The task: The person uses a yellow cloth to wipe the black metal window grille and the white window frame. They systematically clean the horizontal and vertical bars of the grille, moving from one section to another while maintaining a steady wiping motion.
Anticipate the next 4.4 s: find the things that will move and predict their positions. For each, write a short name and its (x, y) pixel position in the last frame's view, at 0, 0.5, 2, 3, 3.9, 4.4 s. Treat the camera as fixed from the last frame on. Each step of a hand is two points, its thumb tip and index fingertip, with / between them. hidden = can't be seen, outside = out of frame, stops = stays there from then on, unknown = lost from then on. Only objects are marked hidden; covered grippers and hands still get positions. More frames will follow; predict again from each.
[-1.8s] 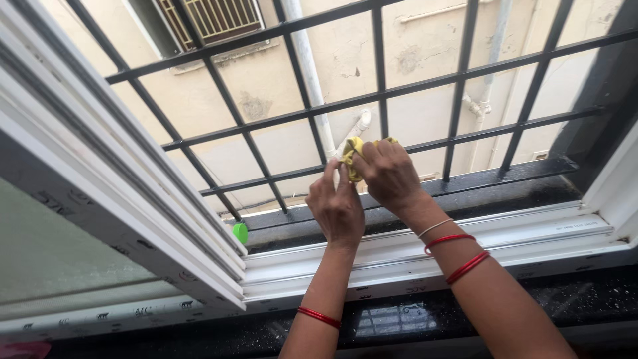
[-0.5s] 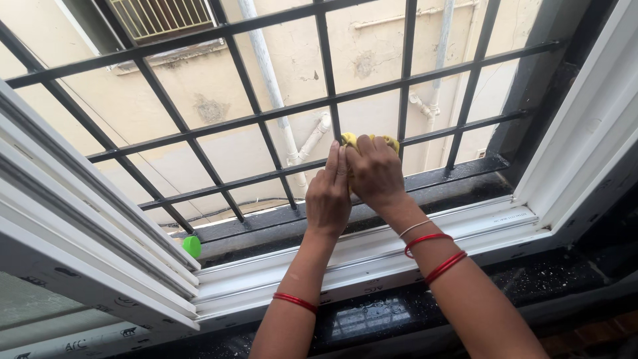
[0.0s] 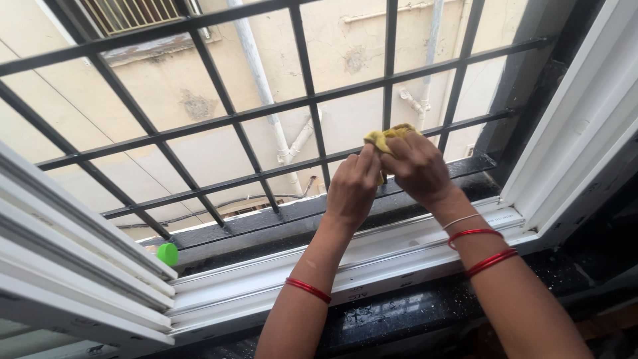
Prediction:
yellow cloth: (386, 139) (434, 125) (449, 101) (441, 111) (447, 134) (400, 117)
left hand: (374, 167)/(373, 151) (423, 159)/(424, 131) (439, 150)/(445, 120) (435, 147)/(428, 112) (426, 155)/(430, 144) (387, 131)/(382, 113)
right hand: (381, 154)/(388, 156) (418, 133)/(431, 139) (457, 99)/(469, 93) (447, 113)/(466, 105) (450, 143)/(462, 133) (400, 132)/(406, 124)

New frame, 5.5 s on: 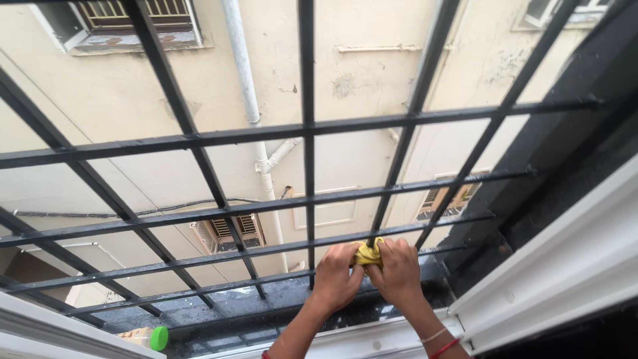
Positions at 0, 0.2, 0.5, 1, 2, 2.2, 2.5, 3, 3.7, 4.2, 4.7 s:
yellow cloth: (369, 254) (375, 259) (384, 252) (383, 250) (321, 246) (321, 245) (323, 264) (321, 267) (265, 259) (264, 283) (261, 282)
left hand: (359, 264)/(361, 246) (362, 270)/(365, 247) (369, 263)/(377, 241) (372, 262)/(373, 244) (306, 258)/(303, 243) (308, 251)/(310, 235) (310, 263)/(313, 260) (310, 270)/(312, 260) (255, 278)/(250, 262) (254, 286)/(253, 274) (249, 285)/(254, 273)
right hand: (366, 265)/(375, 250) (371, 270)/(378, 251) (381, 263)/(392, 244) (384, 254)/(394, 241) (318, 248)/(323, 237) (320, 250)/(323, 243) (326, 265)/(326, 257) (321, 269)/(327, 264) (270, 266)/(269, 261) (270, 281)/(267, 273) (267, 283)/(274, 278)

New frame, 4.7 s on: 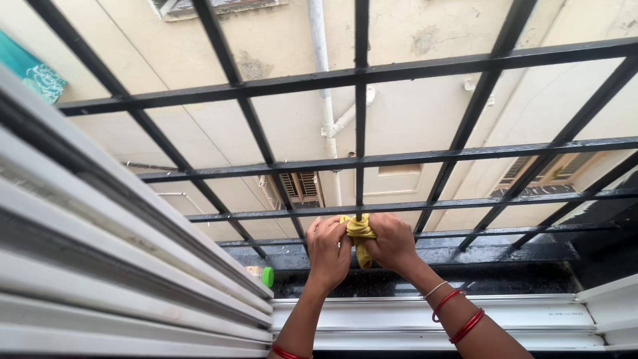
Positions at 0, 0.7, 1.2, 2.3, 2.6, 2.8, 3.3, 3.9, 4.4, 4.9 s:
yellow cloth: (359, 231) (290, 222) (296, 221) (275, 254) (243, 233) (237, 218) (237, 230) (244, 246) (230, 196) (231, 208)
left hand: (348, 233)/(353, 222) (288, 236)/(265, 220) (295, 230)/(291, 218) (283, 261)/(253, 249) (256, 242)/(220, 240) (259, 223)/(232, 221) (275, 234)/(237, 231) (297, 245)/(262, 243) (261, 228)/(236, 215) (245, 224)/(227, 211)
right hand: (363, 233)/(371, 229) (301, 231)/(298, 223) (302, 226)/(298, 220) (291, 269)/(291, 258) (255, 237)/(252, 233) (244, 228)/(238, 215) (249, 228)/(247, 228) (258, 249)/(249, 237) (222, 231)/(231, 221) (229, 219)/(238, 216)

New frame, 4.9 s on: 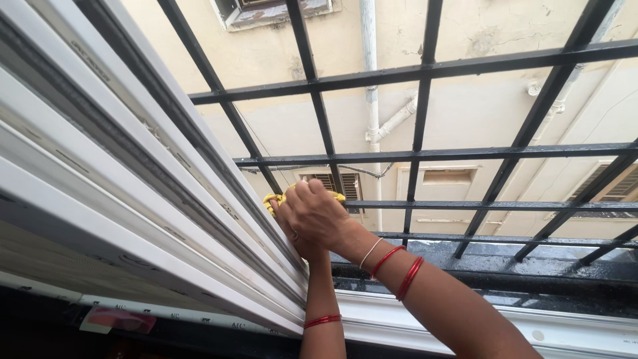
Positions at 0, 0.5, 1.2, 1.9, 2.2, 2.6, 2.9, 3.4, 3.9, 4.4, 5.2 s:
yellow cloth: (289, 199) (313, 196) (325, 199) (370, 198) (388, 199) (421, 201) (423, 201) (445, 201) (467, 200) (458, 188) (469, 197)
left hand: (300, 216)/(283, 202) (330, 207)/(309, 199) (336, 210)/(318, 201) (364, 211)/(359, 200) (379, 209)/(376, 198) (410, 209)/(407, 197) (412, 209)/(409, 197) (434, 212)/(430, 203) (450, 203)/(452, 187) (429, 210)/(438, 192) (462, 217)/(464, 203)
right hand: (289, 208)/(296, 206) (311, 214)/(324, 214) (326, 216)/(335, 217) (377, 205)/(388, 209) (394, 207)/(404, 209) (429, 208)/(437, 209) (430, 209)/(437, 208) (452, 204)/(458, 204) (464, 213)/(472, 205) (448, 206)/(453, 193) (464, 214)/(470, 205)

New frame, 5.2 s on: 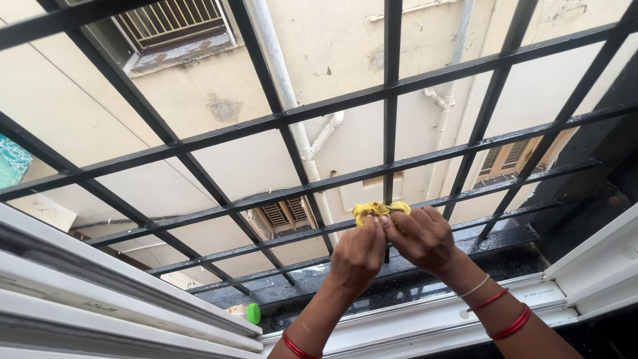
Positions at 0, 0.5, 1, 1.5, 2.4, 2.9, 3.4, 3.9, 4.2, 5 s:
yellow cloth: (380, 209) (403, 211) (432, 199) (447, 199) (537, 176) (571, 161) (569, 166) (617, 131) (637, 130) (551, 227)
left hand: (379, 229)/(377, 217) (403, 231)/(405, 216) (434, 215)/(433, 202) (447, 216)/(446, 206) (529, 194)/(529, 189) (570, 186)/(567, 177) (559, 195)/(564, 191) (593, 180)/(608, 134) (606, 185)/(624, 152) (532, 237)/(543, 228)
right hand: (380, 227)/(382, 218) (403, 225)/(407, 212) (434, 211)/(438, 201) (452, 209)/(453, 203) (549, 183)/(550, 175) (568, 167)/(591, 152) (567, 178)/(582, 157) (632, 163)/outside (636, 171)/outside (556, 234)/(558, 233)

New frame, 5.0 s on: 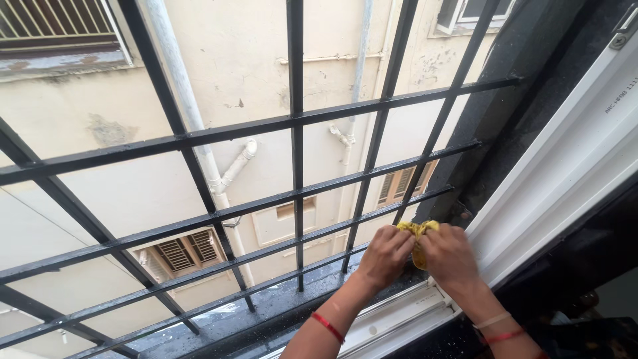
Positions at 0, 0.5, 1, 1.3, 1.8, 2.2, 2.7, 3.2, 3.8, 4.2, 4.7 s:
yellow cloth: (419, 235) (411, 172) (406, 205) (403, 222) (398, 223) (349, 199) (356, 224) (366, 244) (348, 239) (294, 209) (295, 238)
left hand: (408, 245)/(414, 236) (402, 158)/(396, 145) (399, 189)/(397, 177) (397, 189)/(393, 189) (396, 200)/(397, 183) (324, 186)/(320, 179) (344, 203)/(343, 195) (339, 216)/(336, 222) (335, 222)/(331, 210) (269, 198)/(272, 191) (278, 222)/(278, 219)
right hand: (423, 241)/(424, 240) (416, 164)/(419, 151) (407, 184)/(409, 178) (404, 188)/(408, 185) (403, 198)/(408, 192) (362, 185)/(365, 175) (355, 198)/(352, 195) (354, 214)/(356, 210) (352, 225)/(353, 221) (300, 198)/(298, 187) (287, 218)/(288, 220)

